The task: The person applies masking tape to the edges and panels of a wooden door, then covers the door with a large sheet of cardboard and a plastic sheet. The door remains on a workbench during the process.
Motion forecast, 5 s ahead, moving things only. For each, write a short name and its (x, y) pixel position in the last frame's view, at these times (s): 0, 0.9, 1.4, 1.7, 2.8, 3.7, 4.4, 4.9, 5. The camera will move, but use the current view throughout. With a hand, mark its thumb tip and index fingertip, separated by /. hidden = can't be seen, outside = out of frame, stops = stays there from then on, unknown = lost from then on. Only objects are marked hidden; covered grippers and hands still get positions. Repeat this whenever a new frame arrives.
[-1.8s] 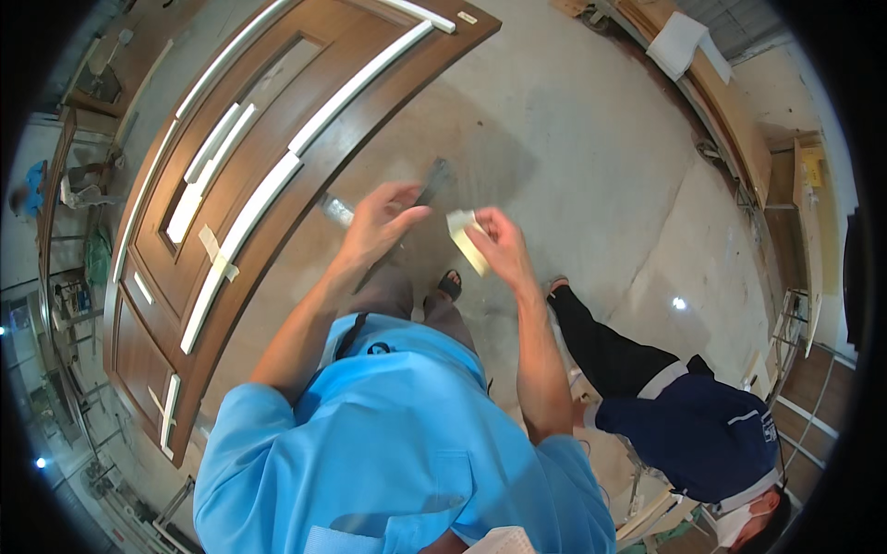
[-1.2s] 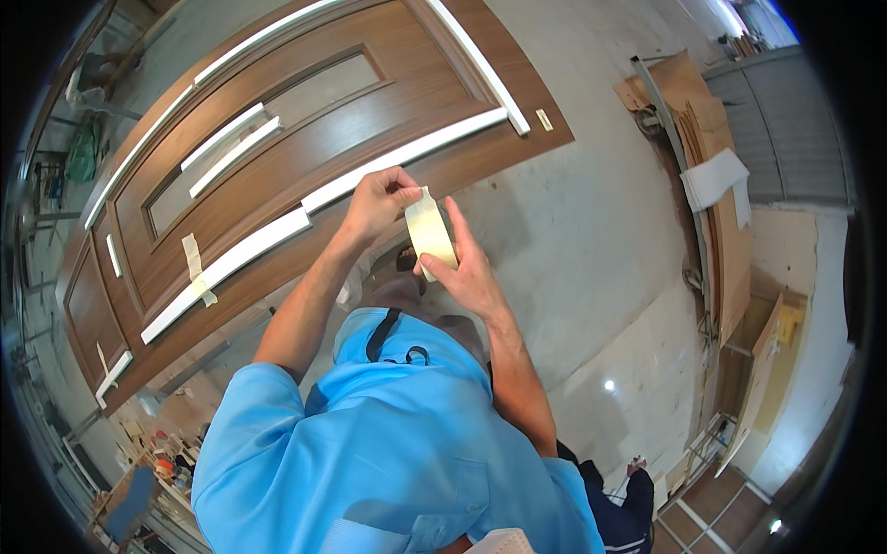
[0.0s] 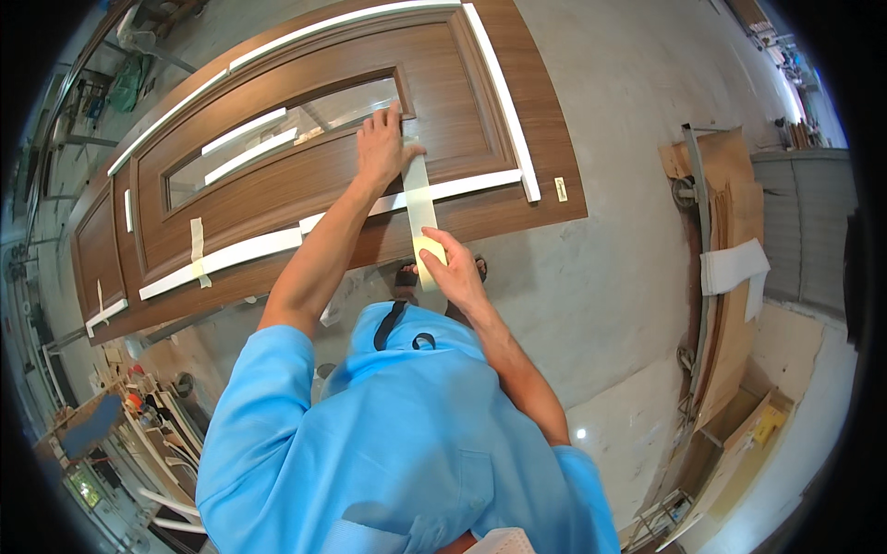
roll of masking tape: (430, 259) (434, 252) (435, 248) (433, 247) (431, 276) (517, 382) (571, 370) (637, 298) (645, 286)
left hand: (426, 156)/(398, 109) (428, 209)/(443, 200) (428, 216)/(433, 208) (422, 214)/(429, 207) (424, 216)/(445, 206) (418, 256)/(442, 175) (495, 204)/(470, 163) (499, 160)/(484, 130) (507, 157)/(481, 129)
right hand: (423, 256)/(423, 233) (433, 215)/(428, 222) (415, 214)/(447, 212) (420, 209)/(442, 208) (441, 247)/(440, 258) (527, 364)/(526, 369) (585, 353)/(580, 355) (651, 275)/(645, 277) (656, 259)/(651, 262)

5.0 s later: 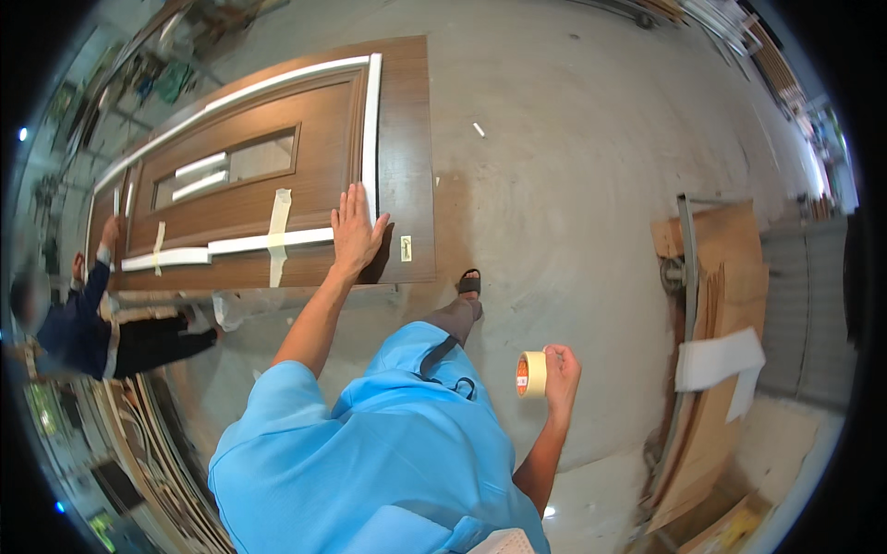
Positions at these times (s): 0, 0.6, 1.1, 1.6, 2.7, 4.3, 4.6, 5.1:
roll of masking tape: (531, 374) (587, 234) (577, 153) (494, 111) (422, 73) (417, 125) (414, 125) (411, 129)
left hand: (382, 214)/(359, 185) (398, 187)/(377, 169) (553, 133)/(544, 135) (470, 98)/(472, 99) (394, 69)/(391, 78) (362, 147)/(351, 142) (340, 144)/(317, 133) (383, 139)/(382, 125)
right hand: (551, 345)/(547, 347) (581, 203)/(578, 206) (558, 128)/(548, 124) (506, 121)/(474, 86) (425, 73)/(399, 71) (418, 122)/(416, 125) (415, 123)/(415, 124) (409, 122)/(402, 115)

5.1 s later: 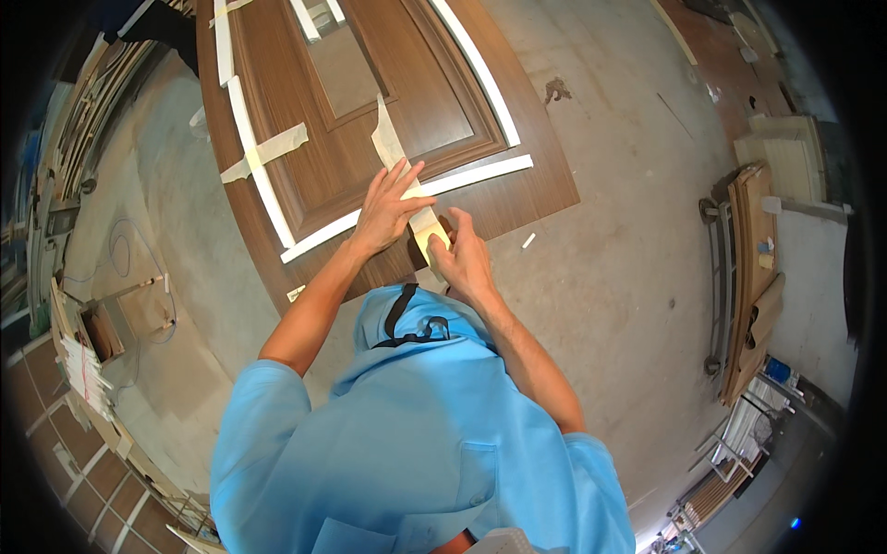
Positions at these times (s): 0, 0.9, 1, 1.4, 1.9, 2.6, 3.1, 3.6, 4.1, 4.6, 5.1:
roll of masking tape: (431, 241) (426, 243) (425, 242) (415, 242) (413, 252) (505, 305) (529, 348) (525, 391) (605, 260) (643, 182) (634, 109)
left hand: (414, 208)/(433, 199) (424, 207)/(420, 203) (422, 208)/(418, 203) (418, 208)/(416, 202) (427, 215)/(438, 194) (420, 205)/(411, 169) (414, 222)/(389, 155) (416, 208)/(385, 142) (486, 102)/(455, 73) (469, 83)/(436, 64) (618, 83)/(610, 81)
right hand: (437, 238)/(452, 218) (412, 212)/(432, 211) (412, 210)/(432, 211) (412, 209)/(425, 220) (417, 227)/(420, 230) (508, 272)/(508, 279) (536, 328)/(535, 333) (530, 374)/(525, 380) (616, 241)/(612, 244) (643, 157)/(642, 163) (629, 90)/(626, 93)

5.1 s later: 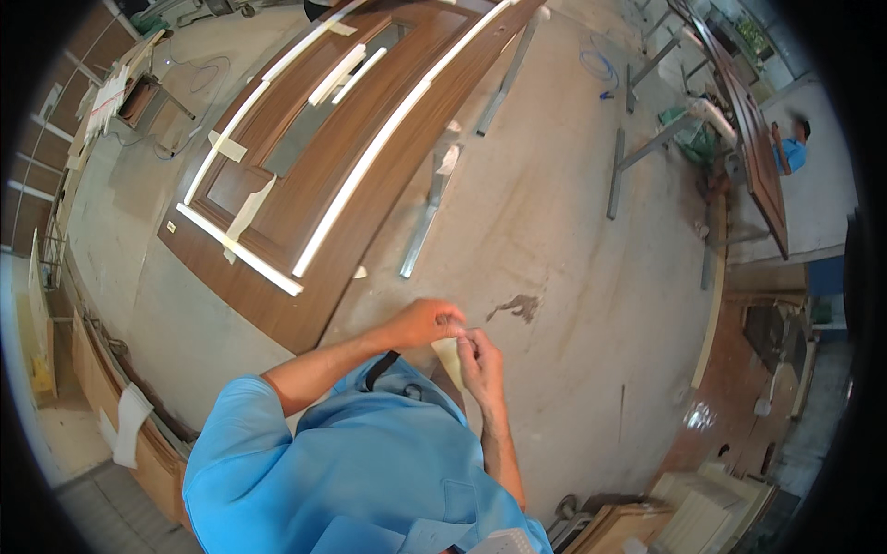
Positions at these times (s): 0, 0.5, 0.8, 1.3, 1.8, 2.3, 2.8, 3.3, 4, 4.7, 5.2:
roll of masking tape: (449, 359) (518, 317) (503, 231) (452, 164) (431, 163) (432, 162) (433, 163) (428, 180) (418, 183) (462, 193) (548, 202)
left hand: (455, 324)/(456, 318) (510, 289)/(505, 290) (484, 204)/(482, 206) (372, 126)/(370, 128) (358, 139)/(346, 138) (365, 152)/(357, 133) (378, 149)/(376, 129) (398, 158)/(403, 149) (396, 154)/(396, 153) (402, 157)/(396, 132) (393, 157)/(367, 130)
right hand: (467, 341)/(465, 342) (528, 295)/(529, 282) (497, 243)/(511, 210) (451, 171)/(446, 165) (418, 155)/(419, 163) (420, 149)/(423, 161) (421, 149)/(429, 155) (405, 160)/(413, 164) (402, 161)/(410, 170) (445, 167)/(445, 174) (542, 178)/(542, 184)

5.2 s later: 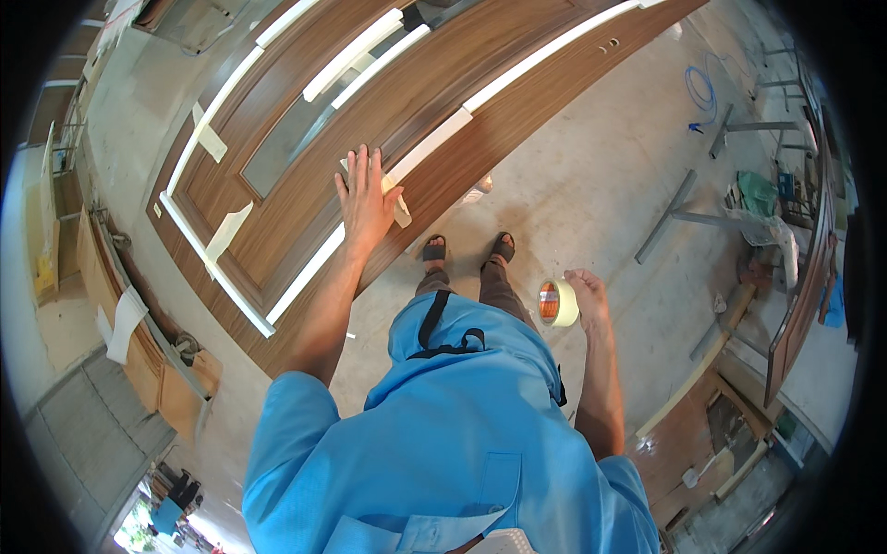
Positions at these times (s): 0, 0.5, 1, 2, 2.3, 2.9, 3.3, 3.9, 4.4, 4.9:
roll of masking tape: (557, 303) (555, 292) (551, 292) (536, 287) (580, 270) (677, 184) (646, 100) (639, 65) (623, 80) (624, 84)
left hand: (400, 191)/(373, 151) (391, 193)/(380, 156) (415, 193)/(389, 152) (510, 245)/(507, 227) (579, 247)/(574, 245) (671, 165)/(669, 161) (621, 80)/(622, 80) (532, 13)/(527, 14) (537, 11)/outside (596, 46)/(596, 41)
right hand: (567, 271)/(564, 277) (561, 261)/(559, 268) (553, 261)/(552, 266) (548, 261)/(544, 263) (593, 249)/(591, 246) (676, 199)/(683, 163) (653, 101)/(655, 67) (643, 75)/(623, 41) (622, 79)/(606, 63) (620, 74)/(606, 66)

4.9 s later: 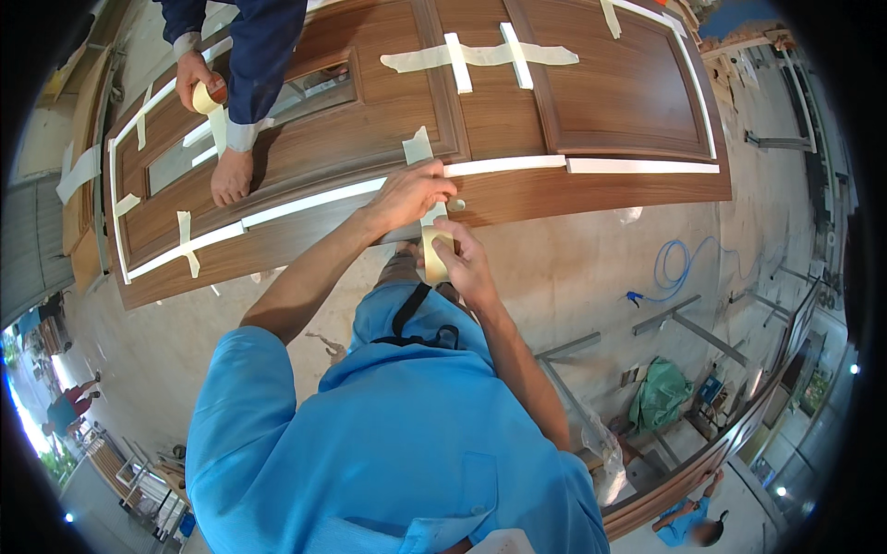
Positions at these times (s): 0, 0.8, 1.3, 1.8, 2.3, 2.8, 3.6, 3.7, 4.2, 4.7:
roll of masking tape: (435, 256) (462, 255) (447, 257) (506, 300) (527, 337) (536, 330) (555, 322) (552, 313) (598, 264) (679, 230)
left hand: (441, 198)/(442, 194) (455, 213)/(459, 208) (445, 216)/(449, 209) (428, 220)/(456, 204) (433, 254)/(444, 213) (365, 202)/(359, 193) (520, 269)/(515, 245) (543, 287)/(540, 268) (604, 236)/(600, 236) (688, 200)/(689, 202)
right hand: (434, 245)/(434, 226) (461, 217)/(456, 224) (461, 222)/(448, 226) (523, 269)/(515, 272) (546, 314)/(539, 318) (549, 304)/(543, 310) (562, 300)/(555, 300) (560, 294)/(552, 292) (601, 262)/(611, 243) (668, 230)/(681, 212)

